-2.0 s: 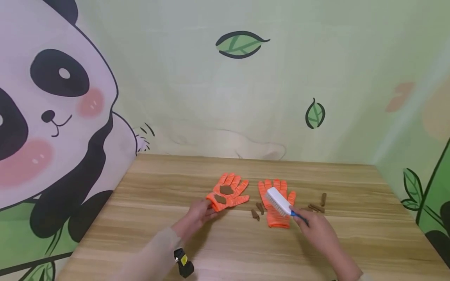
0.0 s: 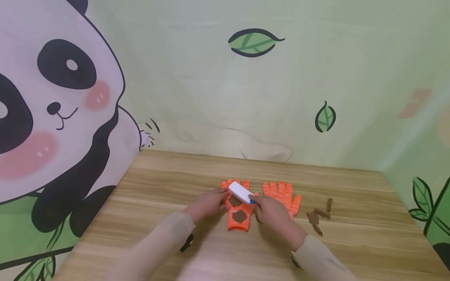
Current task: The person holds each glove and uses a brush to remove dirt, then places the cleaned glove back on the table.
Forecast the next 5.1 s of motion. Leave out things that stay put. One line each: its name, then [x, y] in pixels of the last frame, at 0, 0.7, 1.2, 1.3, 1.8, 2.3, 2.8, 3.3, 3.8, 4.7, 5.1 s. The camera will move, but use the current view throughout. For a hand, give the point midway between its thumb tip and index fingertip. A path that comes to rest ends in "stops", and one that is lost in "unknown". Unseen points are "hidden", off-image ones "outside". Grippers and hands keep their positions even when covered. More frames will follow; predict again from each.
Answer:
white brush with blue handle: [244, 195] [255, 200] [240, 201] [243, 201] [245, 202] [244, 203] [241, 201] [240, 198] [265, 191] [250, 193] [247, 202]
left hand: [226, 196] [228, 195] [226, 195] [225, 195] [225, 196] [225, 195] [225, 194] [225, 195] [225, 197] [221, 205] [220, 206]
right hand: [247, 197] [256, 199] [245, 200] [246, 201] [247, 202] [248, 202] [246, 201] [245, 198] [267, 195] [251, 198] [249, 202]

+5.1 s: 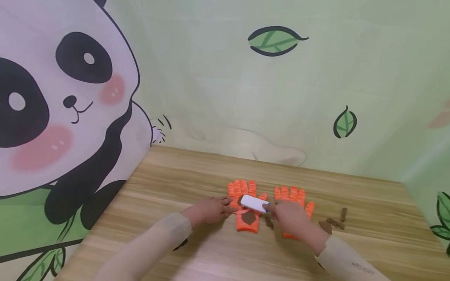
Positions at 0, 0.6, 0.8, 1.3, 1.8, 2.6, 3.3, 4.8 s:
white brush with blue handle: [258, 205] [252, 196] [251, 202] [254, 200] [259, 202] [263, 192] [255, 198] [259, 188]
right hand: [260, 205] [256, 199] [255, 201] [256, 201] [262, 201] [267, 194] [258, 199] [259, 192]

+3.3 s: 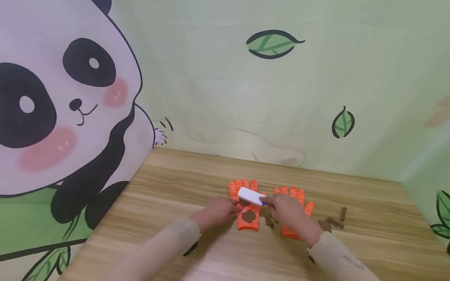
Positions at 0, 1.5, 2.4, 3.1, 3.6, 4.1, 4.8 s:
white brush with blue handle: [255, 197] [259, 188] [249, 199] [258, 200] [256, 199] [258, 197] [253, 206]

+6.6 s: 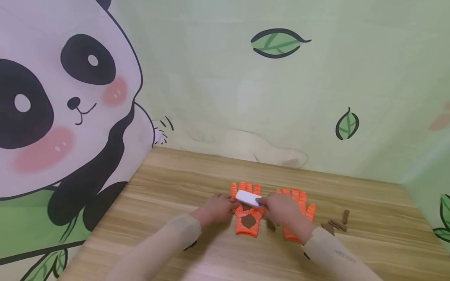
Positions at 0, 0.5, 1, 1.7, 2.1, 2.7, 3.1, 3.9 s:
white brush with blue handle: [252, 200] [253, 198] [254, 200] [251, 199] [258, 200] [255, 205] [263, 201] [264, 209]
right hand: [257, 200] [259, 200] [259, 200] [257, 200] [263, 202] [262, 205] [267, 205] [268, 206]

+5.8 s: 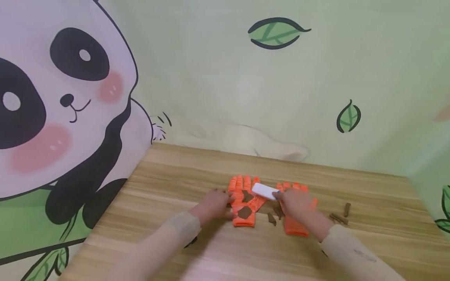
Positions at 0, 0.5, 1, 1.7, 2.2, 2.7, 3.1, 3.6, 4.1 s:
white brush with blue handle: hidden [255, 197] [246, 198] [252, 198] [250, 189] [275, 192] [264, 199] [247, 195] [275, 191]
brown mud piece: [247, 197] [247, 197] [247, 197] [247, 197] [247, 197] [247, 197] [251, 201] [256, 199] [260, 197]

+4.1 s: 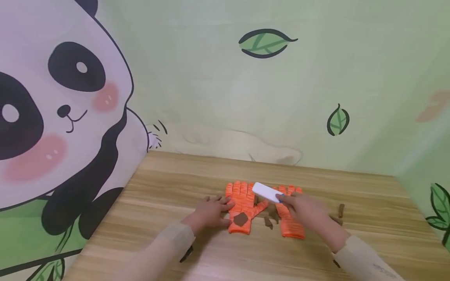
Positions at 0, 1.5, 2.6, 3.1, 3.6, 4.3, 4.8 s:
white brush with blue handle: [271, 194] [300, 199] [245, 213] [250, 209] [254, 211] [247, 211] [251, 212]
brown mud piece: [256, 201] [270, 198] stops
left hand: [230, 208] [229, 204] [228, 219] stops
right hand: [273, 199] [302, 203] [250, 212] [254, 211] [257, 213] stops

